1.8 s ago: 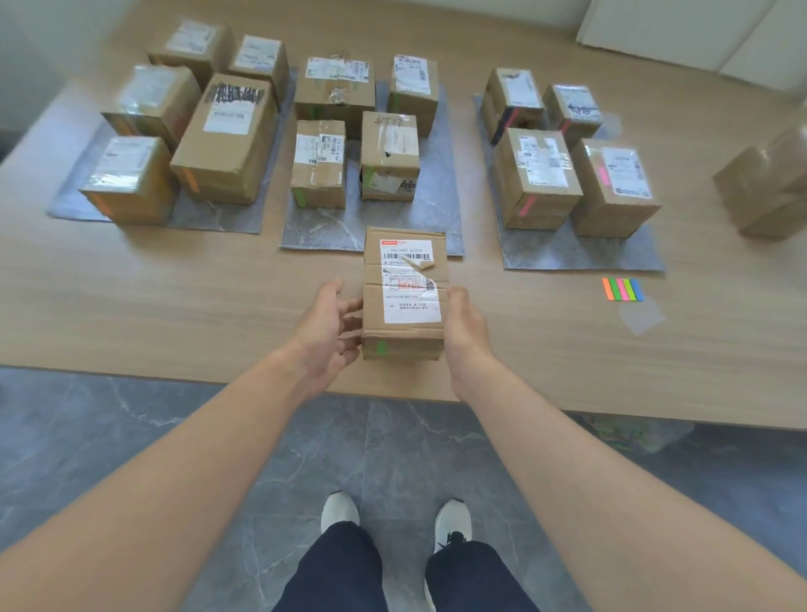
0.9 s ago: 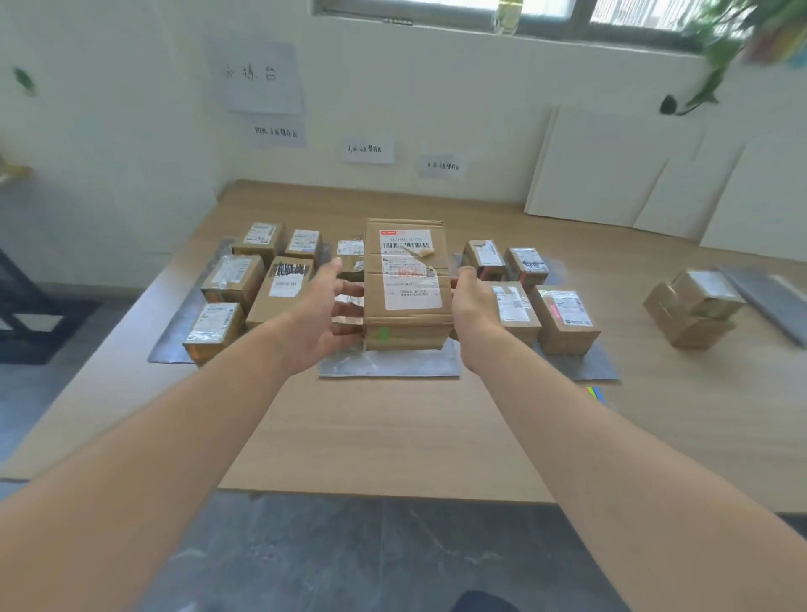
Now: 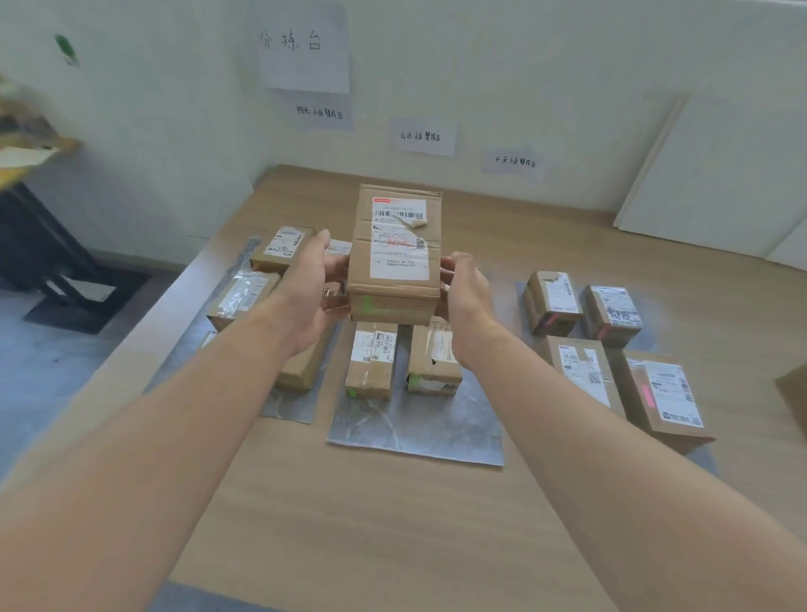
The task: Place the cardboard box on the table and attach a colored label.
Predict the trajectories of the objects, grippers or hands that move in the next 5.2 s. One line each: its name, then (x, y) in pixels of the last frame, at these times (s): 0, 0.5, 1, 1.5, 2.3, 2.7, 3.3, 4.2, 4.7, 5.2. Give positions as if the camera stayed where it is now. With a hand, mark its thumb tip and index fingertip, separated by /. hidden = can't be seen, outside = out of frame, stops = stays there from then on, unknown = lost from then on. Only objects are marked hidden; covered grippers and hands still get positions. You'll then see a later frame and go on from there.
cardboard box with green tab and red-marked shipping label: (396, 252) (381, 221) (391, 254) stops
left hand: (326, 234)/(374, 265) (321, 200)/(348, 215) (346, 235)/(364, 246) (344, 227)/(362, 229) (473, 252)/(468, 263) outside/(798, 345) outside outside outside outside
right hand: (451, 261)/(425, 265) (404, 223)/(384, 226) (407, 258)/(399, 260) (417, 258)/(413, 258) (542, 281)/(519, 280) outside/(763, 349) outside outside outside outside

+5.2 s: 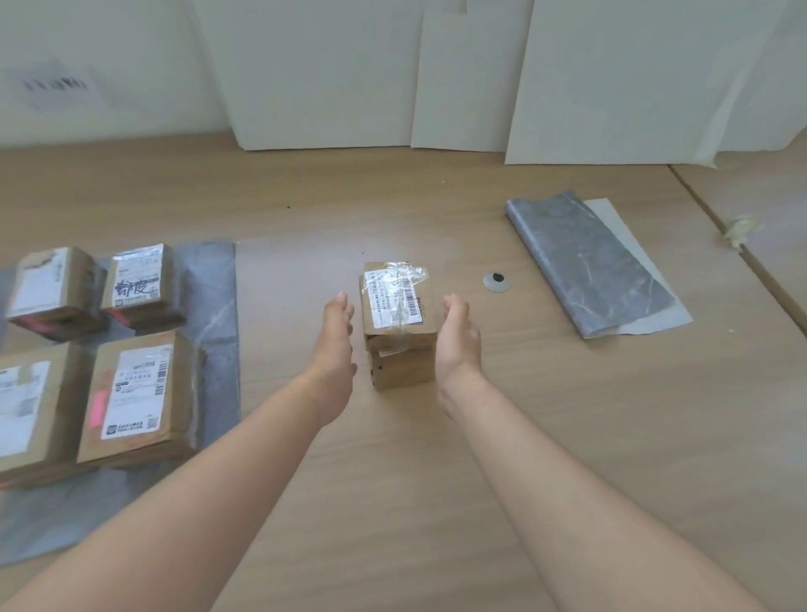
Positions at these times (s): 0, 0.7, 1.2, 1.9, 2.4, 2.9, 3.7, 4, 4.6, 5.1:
small square cardboard box with clear tape: (398, 305) (396, 300) (345, 175) hidden hidden hidden hidden hidden outside outside
left hand: (343, 293)/(351, 298) (350, 291)/(371, 291) (117, 131)/(257, 142) unknown
right hand: (451, 306)/(428, 315) (449, 302)/(409, 316) (444, 157)/(372, 162) unknown

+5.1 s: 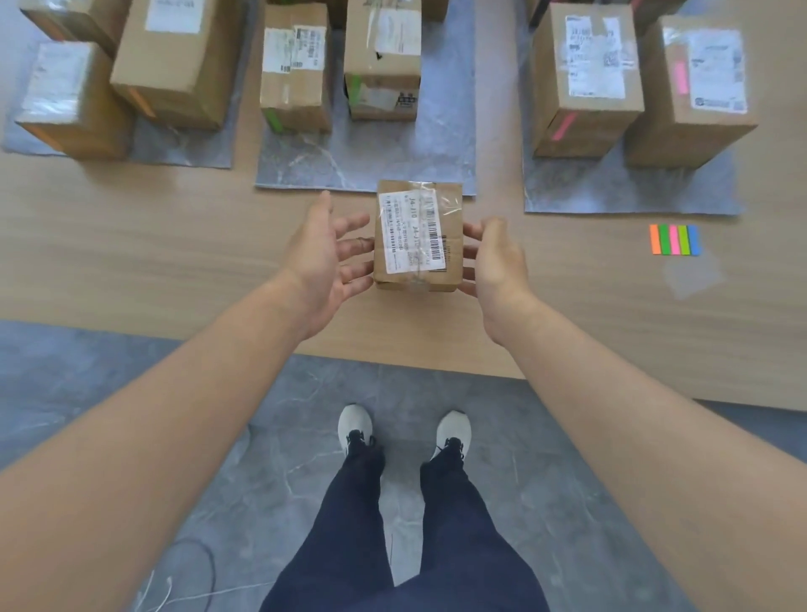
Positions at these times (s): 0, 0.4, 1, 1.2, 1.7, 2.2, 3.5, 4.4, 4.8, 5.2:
small square cardboard box with clear tape: (419, 235) (421, 256) (433, 256) stops
orange sticky tab: (654, 238) (654, 238) (654, 238) (654, 238) (654, 238) (654, 238) (653, 239) (653, 239) (695, 209) (686, 208)
left hand: (329, 196)/(372, 220) (345, 212)/(385, 238) (395, 167)/(437, 186) (476, 152)/(509, 182) (664, 165)/(677, 189) (670, 188)/(675, 206) (623, 209)/(642, 234) (653, 251)/(653, 244) (662, 254)/(655, 245) (696, 213)/(677, 224)
right hand: (487, 231)/(450, 230) (482, 249)/(443, 258) (522, 234)/(488, 240) (594, 231)/(554, 230) (731, 249)/(694, 246) (680, 251)/(673, 234) (654, 234)/(663, 234) (670, 235)/(660, 235) (709, 212)/(706, 214) (698, 222)/(701, 226)

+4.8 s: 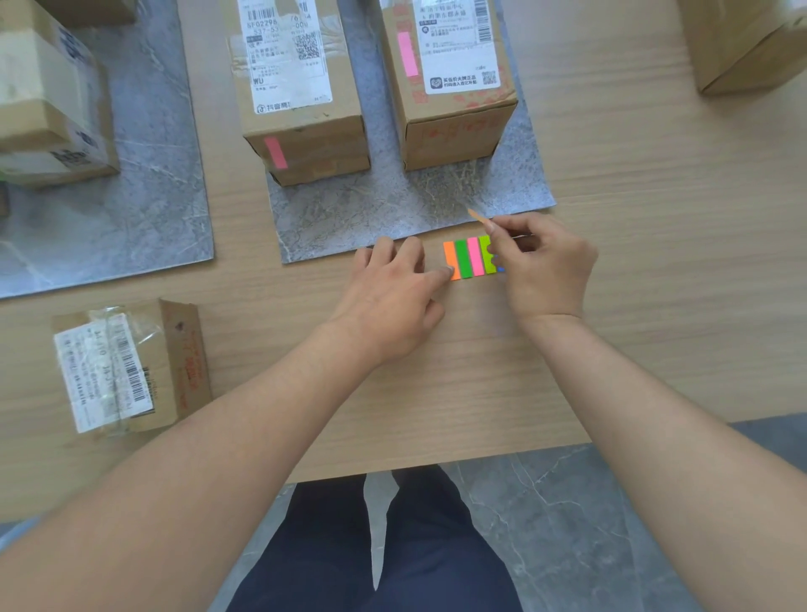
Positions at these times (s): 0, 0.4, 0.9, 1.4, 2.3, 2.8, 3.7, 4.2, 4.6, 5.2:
small square cardboard box with clear tape: (130, 367) (130, 367) (130, 367) (130, 367) (112, 380) (109, 375) (102, 385) (84, 407) outside hidden
orange sticky tab: (479, 217) (437, 237) (305, 304) (220, 371) (103, 461) hidden hidden (68, 475) outside hidden
left hand: (436, 293)/(447, 271) (439, 248)/(432, 260) (301, 293)/(296, 308) outside (91, 447)/(85, 457) (93, 440)/(87, 445) (82, 438)/(84, 427) outside/(52, 424) outside unknown
right hand: (491, 221)/(491, 222) (453, 254)/(458, 258) (360, 324)/(349, 296) (168, 423)/(142, 405) (122, 448)/(73, 406) (146, 447)/(76, 403) (125, 450)/(67, 411) (134, 407)/(128, 446) outside unknown

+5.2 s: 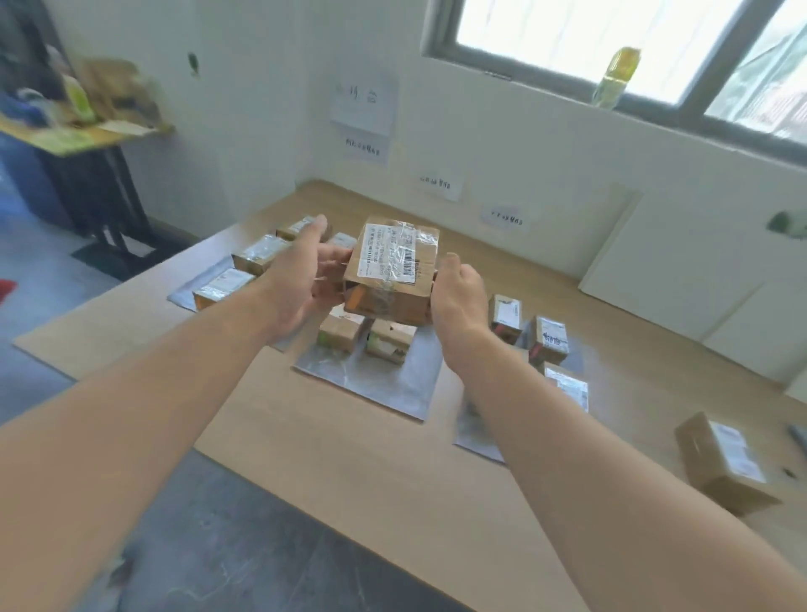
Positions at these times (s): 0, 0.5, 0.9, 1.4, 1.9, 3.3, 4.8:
small square cardboard box with clear tape: (392, 269) (235, 192) (198, 186) (210, 202) (229, 216) (258, 232) (258, 232)
orange sticky tab: (354, 298) (200, 218) (166, 205) (181, 214) (202, 224) hidden hidden
left hand: (322, 220)/(363, 264) (166, 136)/(217, 189) (146, 141)/(184, 184) (173, 171)/(199, 200) (202, 197)/(220, 214) (242, 162)/(259, 181) (445, 126)/(483, 163)
right hand: (452, 260)/(437, 282) (291, 191)/(275, 208) (242, 188)/(226, 205) (241, 206)/(232, 217) (242, 216)/(232, 224) (271, 193)/(259, 201) (516, 187)/(522, 208)

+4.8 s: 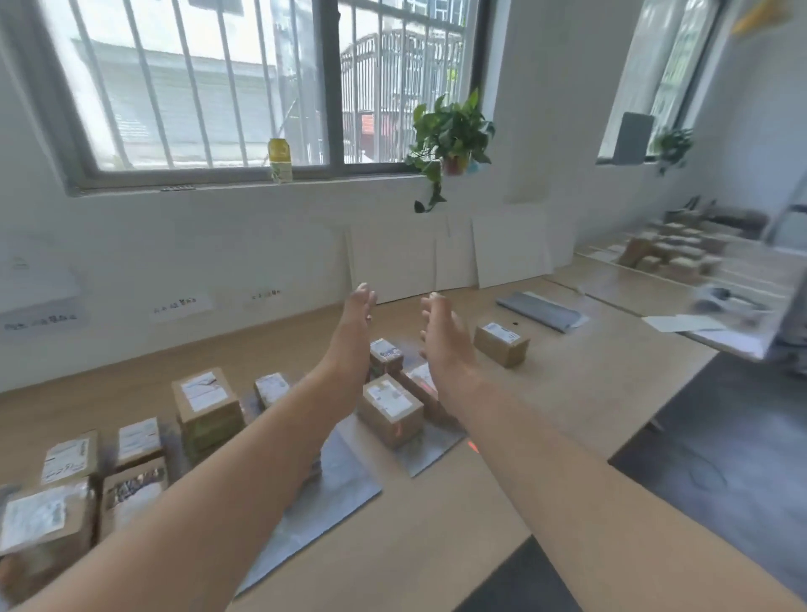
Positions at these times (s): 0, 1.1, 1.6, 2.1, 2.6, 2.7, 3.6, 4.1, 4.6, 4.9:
cardboard box marked A68: (502, 342) (502, 342) (502, 342) (502, 342) (502, 342) (502, 342) (495, 322) (505, 252) (520, 198) (519, 191)
left hand: (364, 286)/(379, 290) (578, 271)/(574, 279) (533, 274)/(533, 282) (514, 293)/(511, 302) (504, 313)/(502, 321) (503, 317)/(500, 325) (499, 301)/(500, 304) (521, 236)/(526, 238) (552, 180)/(536, 183) (552, 173)/(539, 178)
right hand: (432, 296)/(420, 301) (615, 298)/(595, 302) (565, 282)/(549, 293) (540, 301)/(528, 305) (536, 312)/(528, 314) (535, 314)/(526, 316) (526, 297)/(517, 310) (545, 236)/(536, 245) (572, 185)/(553, 197) (572, 179)/(556, 183)

